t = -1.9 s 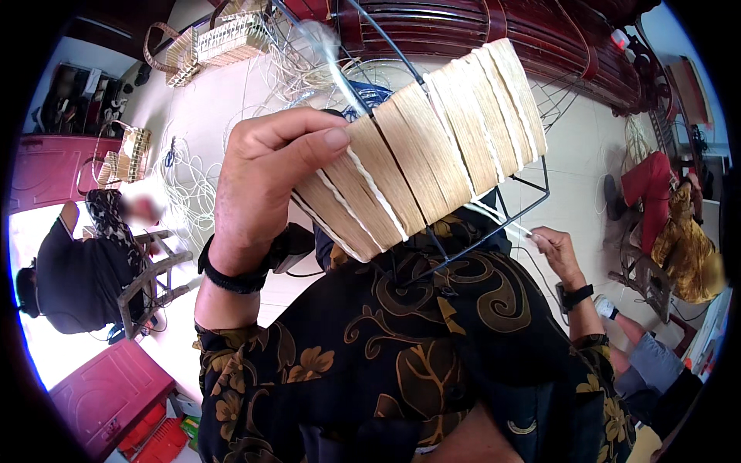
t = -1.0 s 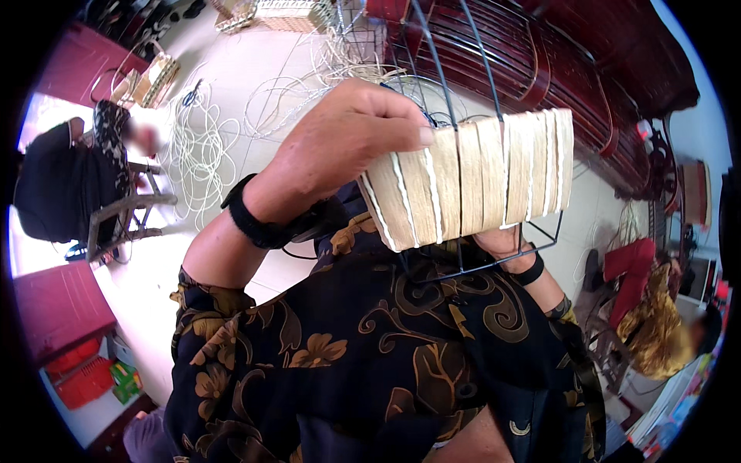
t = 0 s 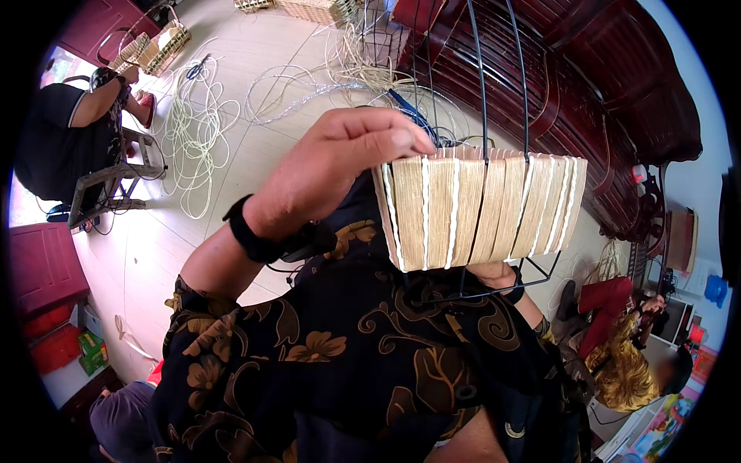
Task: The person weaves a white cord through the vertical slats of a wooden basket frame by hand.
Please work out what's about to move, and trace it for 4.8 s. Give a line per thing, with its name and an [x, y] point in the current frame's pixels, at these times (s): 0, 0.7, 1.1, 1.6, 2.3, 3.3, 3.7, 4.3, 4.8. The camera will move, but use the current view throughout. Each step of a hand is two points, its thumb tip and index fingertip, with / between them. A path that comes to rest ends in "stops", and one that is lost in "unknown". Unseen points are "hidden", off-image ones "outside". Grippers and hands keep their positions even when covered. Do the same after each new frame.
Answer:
left hand: [411, 142]/[429, 154] [411, 154]/[413, 175] [426, 186]/[400, 199] [420, 213]/[413, 202] [448, 180]/[432, 191] [420, 168]/[406, 183] [397, 187]/[392, 193] [453, 174]/[444, 174] [454, 176]/[439, 166]
right hand: [444, 233]/[450, 193] [442, 234]/[447, 196] [443, 238]/[447, 200] [440, 243]/[443, 205] [437, 242]/[439, 207] [441, 239]/[440, 208] [438, 240]/[438, 207] [441, 242]/[439, 211] [445, 245]/[444, 214]

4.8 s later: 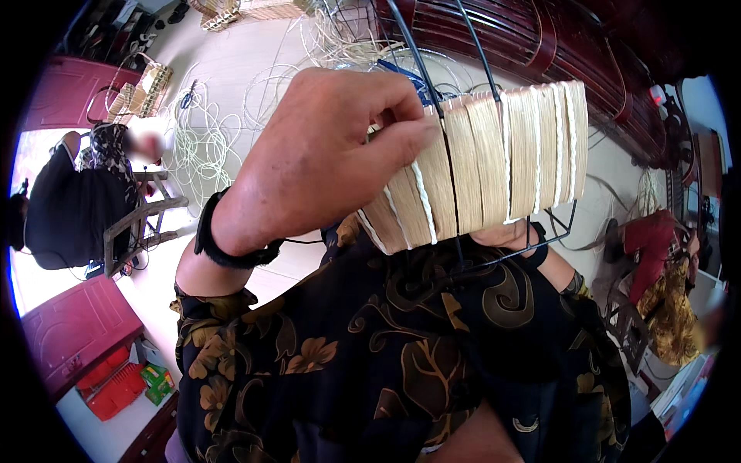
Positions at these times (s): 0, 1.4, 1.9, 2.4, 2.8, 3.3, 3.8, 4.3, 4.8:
woven basket with black wire frame: [472, 166] [475, 106] [473, 103] [476, 107] [454, 121] [449, 117] [450, 116] [447, 122] [455, 124]
white twisted cord: hidden [483, 201] [482, 202] [478, 213] [473, 224] [474, 222] [469, 220] [465, 226] [474, 224]
left hand: [417, 135]/[401, 128] [449, 197]/[472, 180] [456, 196]/[475, 182] [454, 200]/[478, 202] [446, 233]/[469, 216] [442, 232]/[465, 227] [450, 224]/[458, 229] [447, 235]/[454, 229] [440, 199]/[458, 191]
right hand: [448, 210]/[438, 177] [471, 204]/[461, 194] [464, 207]/[459, 199] [561, 256]/[569, 228] [492, 196]/[505, 116] [501, 189]/[510, 115] [507, 188]/[519, 81] [507, 189]/[517, 84] [490, 194]/[517, 94]

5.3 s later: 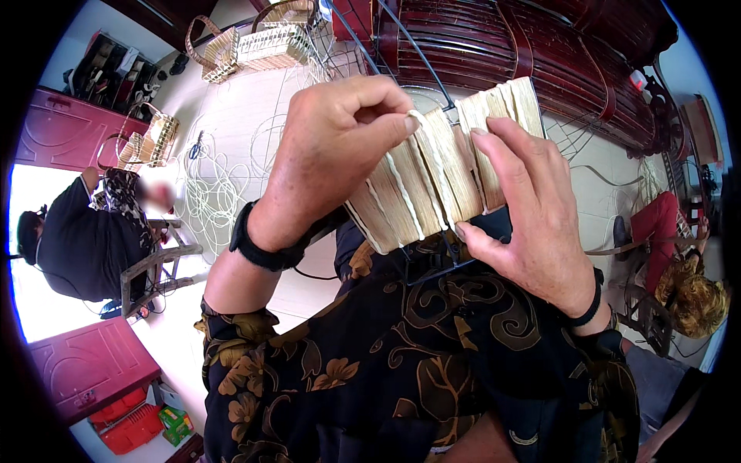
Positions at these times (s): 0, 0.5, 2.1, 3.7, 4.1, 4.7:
woven basket with black wire frame: [440, 169] [446, 173] [443, 186] [441, 195] [443, 193] [449, 188]
white twisted cord: [438, 168] [445, 173] [413, 111] [473, 116] [450, 89] [429, 66]
left hand: [401, 122]/[400, 120] [408, 120]/[402, 124] [400, 115]/[395, 101] [415, 164]/[430, 159] [419, 170]/[429, 176] [406, 185]/[414, 167]
right hand: [477, 226]/[479, 136] [542, 178]/[530, 122] [414, 75]/[430, 72] [511, 97]/[458, 69] unknown

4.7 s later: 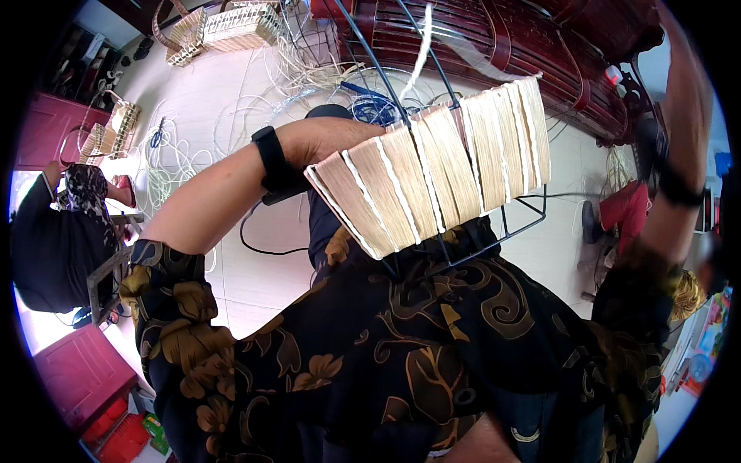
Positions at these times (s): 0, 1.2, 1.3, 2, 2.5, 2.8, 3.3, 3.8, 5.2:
woven basket with black wire frame: [435, 171] [430, 165] [427, 167] [450, 141] [453, 141] [447, 141] [437, 138] [431, 134] [447, 155]
white twisted cord: [424, 44] [462, 83] [457, 86] [442, 51] [488, 242] [509, 233] [494, 228] hidden [450, 203]
left hand: [392, 167]/[397, 148] [392, 169]/[393, 166] [390, 165]/[390, 161] [438, 243]/[476, 222] [435, 246]/[460, 232] [435, 233]/[461, 222] [446, 236]/[469, 216] [455, 218]/[469, 209] [431, 115]/[431, 112]
right hand: [664, 35]/[651, 14] [451, 216]/[432, 167] [458, 215]/[437, 179] [476, 264]/[456, 249] [510, 246]/[501, 244] [559, 238]/[558, 230] [505, 230]/[536, 184] [476, 225]/[495, 222] [466, 217]/[472, 218]

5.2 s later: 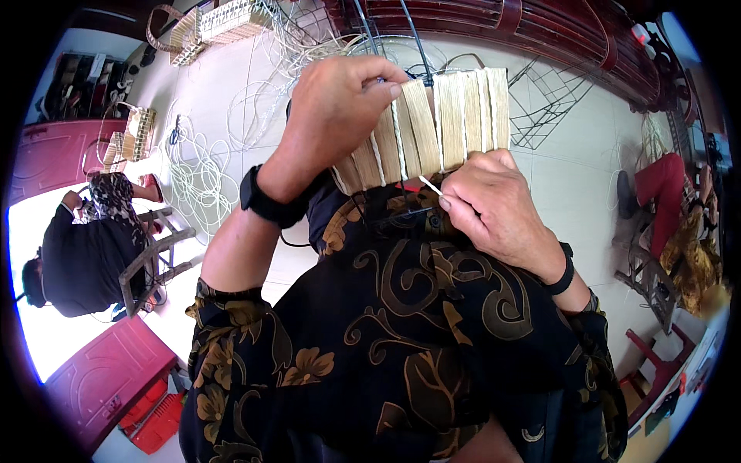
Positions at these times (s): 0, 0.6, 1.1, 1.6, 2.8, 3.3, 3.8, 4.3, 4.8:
woven basket with black wire frame: [419, 130] [396, 112] [390, 104] [389, 107] [369, 111] [377, 113] [372, 114] [371, 111] [382, 115]
white twisted cord: [430, 185] [403, 163] [490, 204] [530, 307] [479, 253] [477, 253] [472, 252] [469, 263] [431, 143]
left hand: [394, 86]/[397, 82] [378, 81]/[379, 68] [402, 162]/[404, 148] [410, 166]/[413, 155] [406, 170]/[403, 163] [406, 172]/[401, 162] [398, 172]/[399, 160] [394, 171]/[398, 157] [370, 89]/[378, 79]
right hand: [450, 200]/[457, 201] [413, 173]/[426, 177] [510, 249]/[498, 242] [501, 42]/[495, 32] [394, 74]/[388, 64] [411, 75]/[410, 64] [398, 77]/[407, 69] [396, 77]/[401, 69] [397, 71]/[388, 59]

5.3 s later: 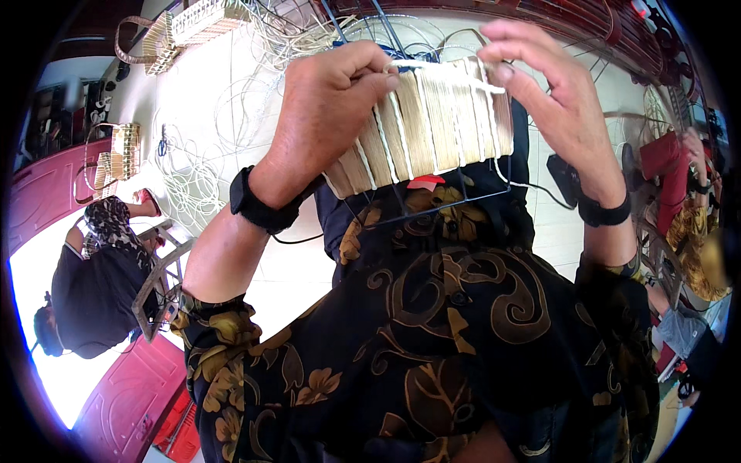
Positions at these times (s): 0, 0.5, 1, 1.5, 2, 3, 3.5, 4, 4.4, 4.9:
woven basket with black wire frame: [419, 127] [414, 125] [393, 156] [397, 171] [399, 168] [386, 164] [395, 158] [395, 156] [398, 152] [403, 144]
white twisted cord: [457, 75] [452, 82] [446, 175] [447, 129] [386, 112] [380, 92] [394, 79] [399, 71] [404, 64] [405, 53]
left hand: [383, 79]/[388, 79] [391, 79]/[389, 78] [379, 170]/[383, 161] [403, 147]/[401, 141] [371, 129]/[368, 98] [298, 123]/[312, 114] [328, 146]/[343, 140] [329, 132]/[329, 148] [306, 140]/[299, 148] [342, 177]/[355, 216]
right hand: [503, 70]/[486, 55] [504, 94]/[489, 69] [477, 194]/[471, 150] [457, 149]/[454, 112] [405, 97]/[406, 81] [392, 83]/[390, 72] [396, 82]/[401, 70] [398, 76]/[403, 62] [400, 72]/[405, 57] [398, 63]/[405, 51]

